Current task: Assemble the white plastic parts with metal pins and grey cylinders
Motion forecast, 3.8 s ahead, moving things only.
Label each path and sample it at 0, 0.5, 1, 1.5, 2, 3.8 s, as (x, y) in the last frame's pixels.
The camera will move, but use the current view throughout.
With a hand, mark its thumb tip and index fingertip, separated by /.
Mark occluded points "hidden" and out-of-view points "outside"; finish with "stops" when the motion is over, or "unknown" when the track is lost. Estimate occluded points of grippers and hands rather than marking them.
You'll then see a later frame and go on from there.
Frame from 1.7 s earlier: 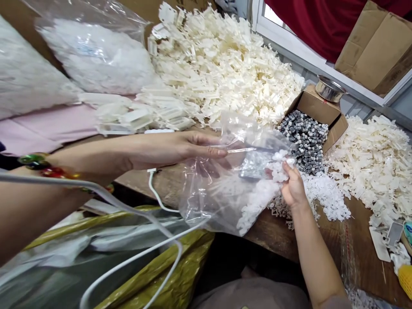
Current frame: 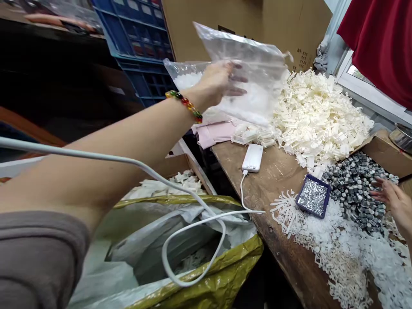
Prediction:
clear plastic bag of small white parts: (248, 82) (235, 101) (224, 118) stops
right hand: (384, 183)/(375, 179) (377, 218)/(371, 214) (376, 241)/(370, 236) (313, 145)/(315, 140) (300, 109)/(307, 110) (299, 122)/(305, 122)

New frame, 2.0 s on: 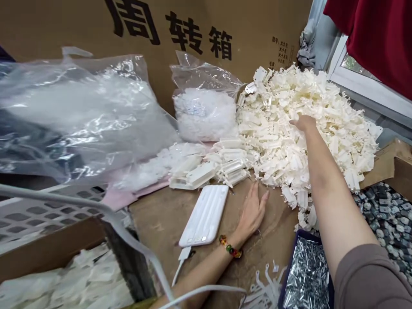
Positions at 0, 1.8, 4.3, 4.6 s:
left hand: (266, 193)/(259, 181) (266, 192)/(254, 173) unknown
right hand: (289, 120)/(299, 120) (290, 139)/(297, 137) (333, 283)/(328, 280) (335, 274)/(331, 277)

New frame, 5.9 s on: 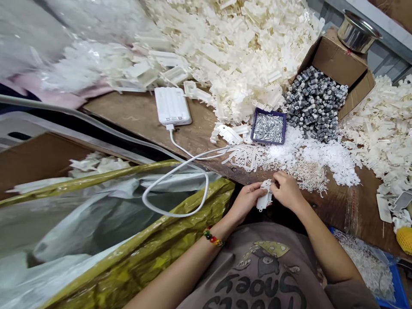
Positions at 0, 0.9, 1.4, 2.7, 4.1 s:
left hand: (270, 192)/(271, 191) (269, 189)/(271, 185) (267, 190)/(269, 186) (271, 185)/(271, 179) (271, 185)/(271, 179)

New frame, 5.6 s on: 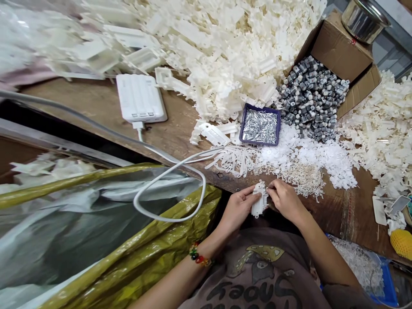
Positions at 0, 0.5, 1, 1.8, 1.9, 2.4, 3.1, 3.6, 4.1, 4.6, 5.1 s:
white plastic housing: (259, 199) (258, 199) (271, 192) (271, 193) (271, 192) (271, 194) (280, 181) (278, 183) (292, 192) (299, 196) (296, 195)
small white plastic gear: hidden hidden hidden hidden hidden hidden hidden hidden (337, 182) (311, 186) (301, 183)
left hand: (265, 194)/(267, 186) (264, 195)/(265, 187) (278, 187)/(279, 179) (278, 187)/(277, 181) (278, 187)/(277, 181) (277, 189)/(276, 182) (285, 181)/(282, 171) (282, 181)/(280, 171) (299, 189)/(297, 184) (303, 195)/(304, 183) (299, 194)/(300, 181)
right hand: (268, 189)/(267, 193) (265, 192)/(264, 194) (279, 125)/(281, 119) (296, 142)/(287, 144) (298, 139)/(289, 140) (282, 139)/(279, 140) (290, 173)/(286, 176) (281, 178)/(276, 178) (338, 182)/(335, 182) (314, 185)/(313, 185) (307, 182)/(308, 181)

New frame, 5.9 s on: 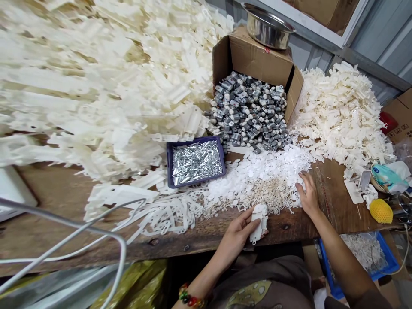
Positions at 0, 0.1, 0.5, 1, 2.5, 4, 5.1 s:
white plastic housing: (259, 223) (258, 223) (257, 225) (254, 224) (252, 209) (246, 193) (254, 207)
small white plastic gear: (259, 210) (259, 210) (258, 211) (255, 211) (254, 198) hidden (256, 195)
grey cylinder motor: hidden hidden hidden hidden (292, 140) (252, 189) (260, 208)
left hand: (264, 220)/(265, 207) (263, 220)/(264, 206) (262, 220)/(263, 209) (260, 220)/(260, 207) (258, 206)/(262, 198) (250, 193)/(248, 183) (260, 206)/(264, 194)
right hand: (298, 185)/(298, 175) (307, 176)/(306, 170) (307, 160)/(303, 161) (298, 138)/(293, 136) (290, 143)/(289, 141) (261, 191)/(259, 187) unknown

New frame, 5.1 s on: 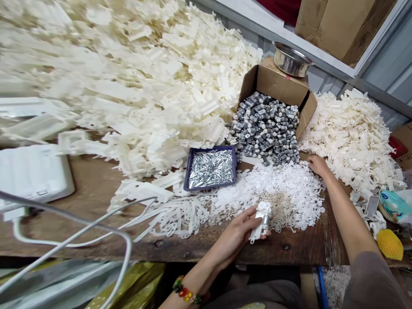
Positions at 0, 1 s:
left hand: (267, 220)/(271, 208) (257, 222)/(257, 199)

